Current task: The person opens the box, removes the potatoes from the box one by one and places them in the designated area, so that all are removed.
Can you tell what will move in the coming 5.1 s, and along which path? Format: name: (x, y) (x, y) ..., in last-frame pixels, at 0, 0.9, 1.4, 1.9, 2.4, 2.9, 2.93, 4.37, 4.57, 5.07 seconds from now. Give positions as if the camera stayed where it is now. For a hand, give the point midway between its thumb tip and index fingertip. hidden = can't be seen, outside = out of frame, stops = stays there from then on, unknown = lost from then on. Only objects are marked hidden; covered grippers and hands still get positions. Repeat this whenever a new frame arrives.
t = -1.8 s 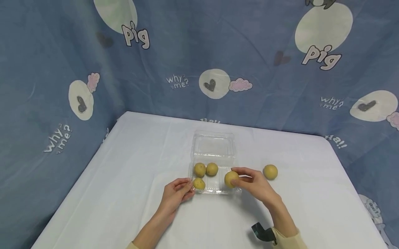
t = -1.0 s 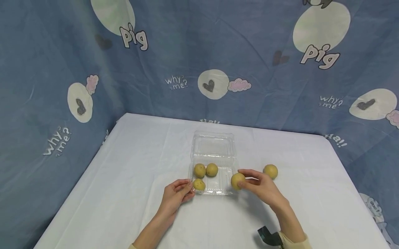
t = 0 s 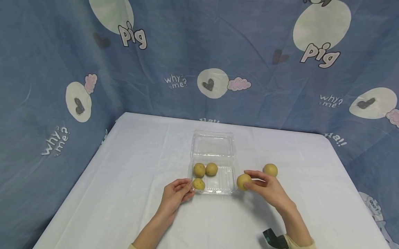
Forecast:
small yellow potato: (244, 182) (249, 186) (256, 188) (262, 188) (265, 187) (270, 185) (271, 185) (279, 182) stops
right hand: (239, 177) (244, 182) (251, 183) (257, 183) (259, 182) (265, 180) (266, 179) (274, 176) stops

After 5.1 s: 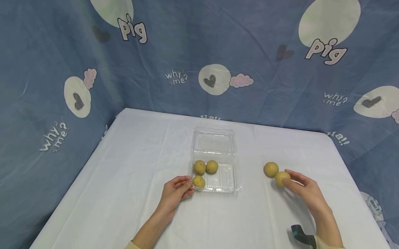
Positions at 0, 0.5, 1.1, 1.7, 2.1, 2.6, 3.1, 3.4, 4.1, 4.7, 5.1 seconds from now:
small yellow potato: (282, 179) (286, 177) (286, 175) (285, 174) (284, 173) stops
right hand: (278, 173) (281, 171) (281, 170) (279, 169) (279, 168) (279, 166) (279, 165) (280, 166) (285, 173) (282, 175) (269, 176)

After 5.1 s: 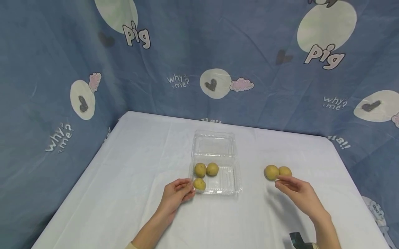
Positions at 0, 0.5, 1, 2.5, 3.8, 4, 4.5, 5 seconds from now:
right hand: (270, 179) (255, 182) (246, 182) (226, 177) (219, 173) (218, 171) (216, 167) (212, 166)

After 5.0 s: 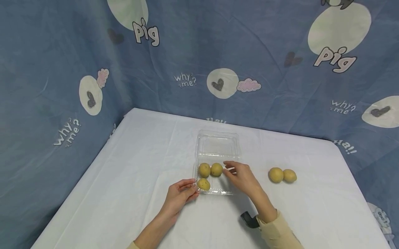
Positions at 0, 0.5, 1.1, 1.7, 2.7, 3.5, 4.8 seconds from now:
small yellow potato: (216, 169) (216, 169) (217, 170) (216, 172) (217, 175) (219, 173) (224, 173)
right hand: (217, 166) (214, 165) (212, 165) (211, 168) (209, 172) (212, 170) (218, 170)

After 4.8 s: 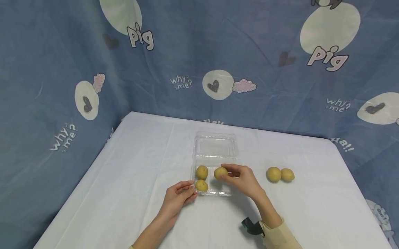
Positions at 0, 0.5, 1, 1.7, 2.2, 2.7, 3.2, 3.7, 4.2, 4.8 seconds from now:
small yellow potato: (221, 174) (228, 174) (232, 175) (237, 175) (241, 176) (245, 177) (248, 179) (250, 180) (253, 183) (256, 184)
right hand: (215, 171) (223, 171) (227, 172) (231, 173) (235, 174) (239, 174) (242, 176) (244, 178) (248, 179) (251, 181)

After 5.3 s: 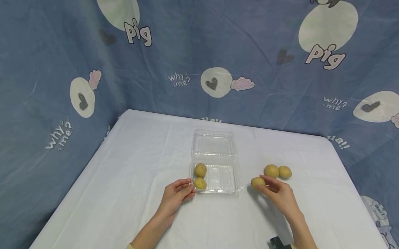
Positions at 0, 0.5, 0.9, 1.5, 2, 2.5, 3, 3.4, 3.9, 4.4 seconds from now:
small yellow potato: (258, 184) (263, 186) (268, 186) (272, 185) (273, 185) stops
right hand: (252, 179) (257, 181) (261, 181) (266, 180) (266, 180) (267, 180) (269, 180) (273, 181) (277, 187) (275, 191)

